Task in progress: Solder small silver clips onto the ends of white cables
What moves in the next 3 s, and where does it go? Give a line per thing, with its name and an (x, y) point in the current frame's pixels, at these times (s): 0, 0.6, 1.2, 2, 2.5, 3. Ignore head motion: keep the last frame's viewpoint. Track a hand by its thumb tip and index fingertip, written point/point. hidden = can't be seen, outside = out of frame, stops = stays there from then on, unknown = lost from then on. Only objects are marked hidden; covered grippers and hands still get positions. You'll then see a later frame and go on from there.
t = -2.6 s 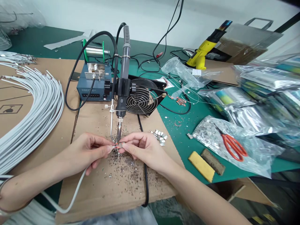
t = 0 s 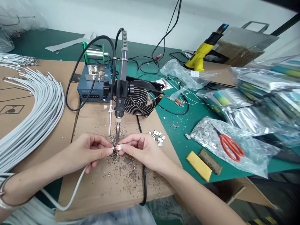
left hand: (115, 151)/(113, 152) (116, 153)/(114, 158) (116, 152)/(112, 158) (115, 148)/(112, 154) stops

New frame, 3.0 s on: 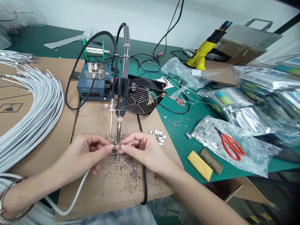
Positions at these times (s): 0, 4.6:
white cable: (80, 187) (132, 222)
small silver clip: (120, 146) outside
left hand: (116, 147)/(113, 152) outside/(134, 224)
right hand: (116, 150)/(120, 147) outside/(126, 223)

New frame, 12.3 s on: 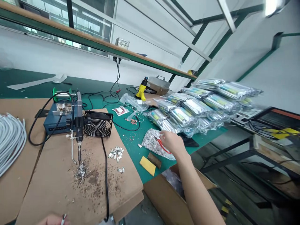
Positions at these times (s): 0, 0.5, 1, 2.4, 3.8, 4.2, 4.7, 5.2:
white cable: hidden hidden outside (46, 218) (46, 219) (45, 218) (47, 214) (46, 217)
small silver clip: hidden hidden (130, 121) (84, 163) stops
right hand: (159, 135)/(158, 134) (131, 122)/(133, 120) (128, 120)/(128, 121) (80, 162)/(84, 164) (81, 165)/(84, 163) stops

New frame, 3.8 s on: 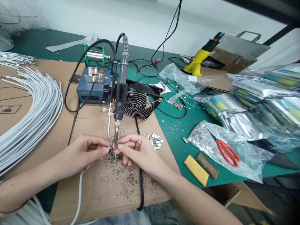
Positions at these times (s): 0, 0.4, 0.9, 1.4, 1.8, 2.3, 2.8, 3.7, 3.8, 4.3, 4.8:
left hand: (112, 149)/(110, 149) (112, 150)/(111, 154) (113, 147)/(106, 154) stops

